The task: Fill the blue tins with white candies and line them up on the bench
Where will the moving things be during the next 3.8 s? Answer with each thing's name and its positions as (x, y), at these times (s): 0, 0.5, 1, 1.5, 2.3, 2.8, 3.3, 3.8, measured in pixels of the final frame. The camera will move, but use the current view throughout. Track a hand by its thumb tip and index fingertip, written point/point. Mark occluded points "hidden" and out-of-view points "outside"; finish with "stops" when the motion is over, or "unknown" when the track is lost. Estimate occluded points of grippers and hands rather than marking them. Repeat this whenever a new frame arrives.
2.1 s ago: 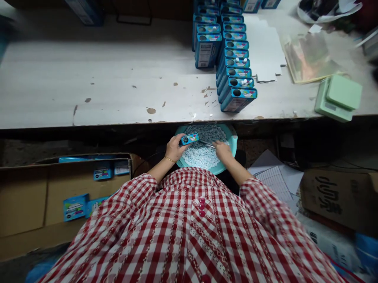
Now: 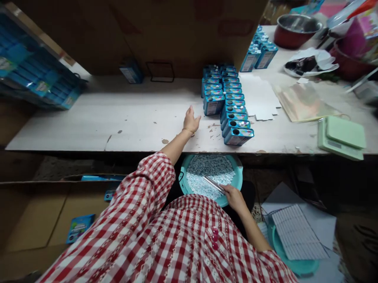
metal scoop: (214, 185) (219, 177) (216, 177) (216, 170) (217, 178) (211, 174) (217, 170) (208, 165)
blue candy tin: hidden (126, 227) (121, 208) (174, 180) (188, 171) (199, 172) (197, 175) (205, 184)
right hand: (225, 191)/(217, 186) (225, 183)/(223, 179) (222, 184)/(221, 180) (225, 176)/(221, 172) (225, 184)/(219, 180) (220, 176)/(217, 176) (228, 176)/(224, 176) (209, 173)/(211, 173)

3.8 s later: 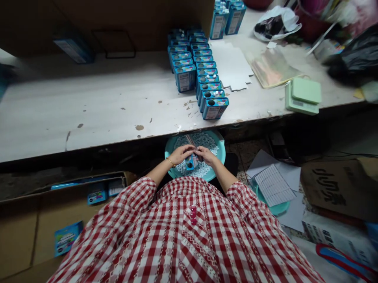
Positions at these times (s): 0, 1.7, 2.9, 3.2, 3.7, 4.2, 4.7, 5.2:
metal scoop: (192, 144) hidden (197, 155) (196, 164) (195, 152) (208, 150) (195, 164) (196, 152)
blue candy tin: (191, 162) (172, 147) (180, 148) (178, 147) (185, 150) (182, 149) (179, 147) (186, 151)
left hand: (193, 152)/(195, 150) (177, 150)/(171, 144) (182, 153)/(178, 145) (181, 152)/(176, 144) (182, 155)/(184, 146) (182, 154)/(181, 146) (180, 152)/(176, 144) (183, 156)/(184, 147)

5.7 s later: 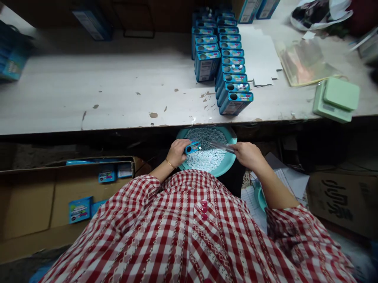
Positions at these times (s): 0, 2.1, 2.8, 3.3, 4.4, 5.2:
metal scoop: (221, 146) (212, 150) (209, 145) (201, 159) (212, 146) (203, 153)
blue candy tin: (193, 148) (205, 74) stops
blue candy tin: (98, 207) (93, 170) (183, 174) (168, 171) (199, 145) (188, 139)
left hand: (186, 151)/(190, 142) (111, 168)/(101, 164) (188, 178)/(192, 166) (165, 164)/(178, 149) (193, 151)/(199, 140) (187, 145)/(186, 135)
right hand: (234, 150)/(226, 147) (218, 154)/(216, 150) (216, 149)/(214, 150) (212, 159)/(204, 158) (226, 147)/(219, 148) (209, 156)/(205, 156)

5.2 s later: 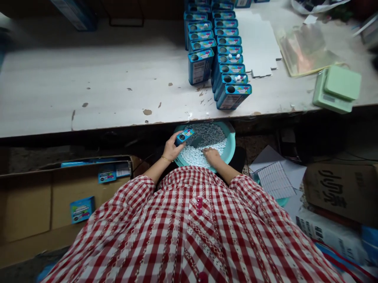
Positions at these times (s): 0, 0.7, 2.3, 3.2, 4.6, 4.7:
metal scoop: (201, 149) (206, 144) (204, 145) (200, 149) (205, 144) (217, 146)
blue candy tin: (185, 137) (193, 140) (192, 140) (186, 139) (189, 142) (190, 143)
left hand: (185, 143)/(183, 132) (188, 148)/(192, 136) (186, 149)/(191, 136) (185, 145)/(185, 135) (184, 149)/(189, 138) (183, 150)/(190, 140)
right hand: (208, 152)/(204, 152) (218, 146)/(210, 147) (214, 145)/(209, 148) (207, 152)/(204, 152) (216, 146)/(209, 148) (226, 147)/(218, 147)

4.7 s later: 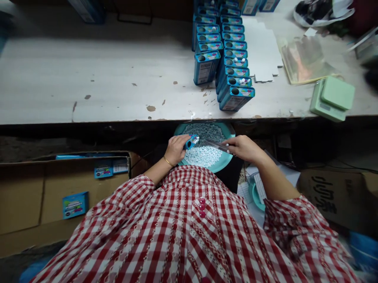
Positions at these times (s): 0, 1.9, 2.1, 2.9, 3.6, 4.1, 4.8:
metal scoop: (218, 145) (205, 146) (204, 154) (202, 152) (207, 140) (211, 138) (202, 155)
blue candy tin: (120, 165) (120, 165) (119, 162) (115, 149) (190, 139) (191, 138) (187, 134)
left hand: (184, 149)/(192, 138) (106, 158)/(99, 160) unknown
right hand: (228, 147)/(219, 147) (213, 151)/(210, 148) (207, 156)/(203, 155) (208, 155)/(203, 156) (220, 139)/(213, 139) (222, 139)/(216, 139) (209, 156)/(204, 155)

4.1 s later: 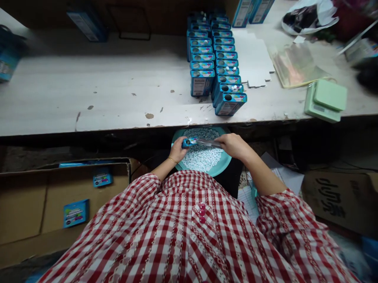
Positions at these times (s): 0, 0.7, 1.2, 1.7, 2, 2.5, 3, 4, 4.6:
metal scoop: (209, 142) (201, 159) (203, 147) (211, 146) (207, 146) (201, 159) (202, 147) (199, 158) (203, 146)
left hand: (188, 148)/(188, 139) (184, 145)/(181, 136) (188, 150)/(191, 142) (187, 148)/(187, 140) (185, 148)/(186, 140) (184, 147)/(182, 138) (188, 149)/(190, 141) (184, 147)/(182, 139) (187, 148)/(188, 140)
right hand: (219, 143)/(213, 143) (208, 160)/(203, 159) (213, 148)/(209, 149) (221, 148)/(215, 147) (212, 147)/(208, 146) (208, 160)/(203, 161) (213, 147)/(210, 150) (207, 160)/(201, 160) (213, 146)/(206, 147)

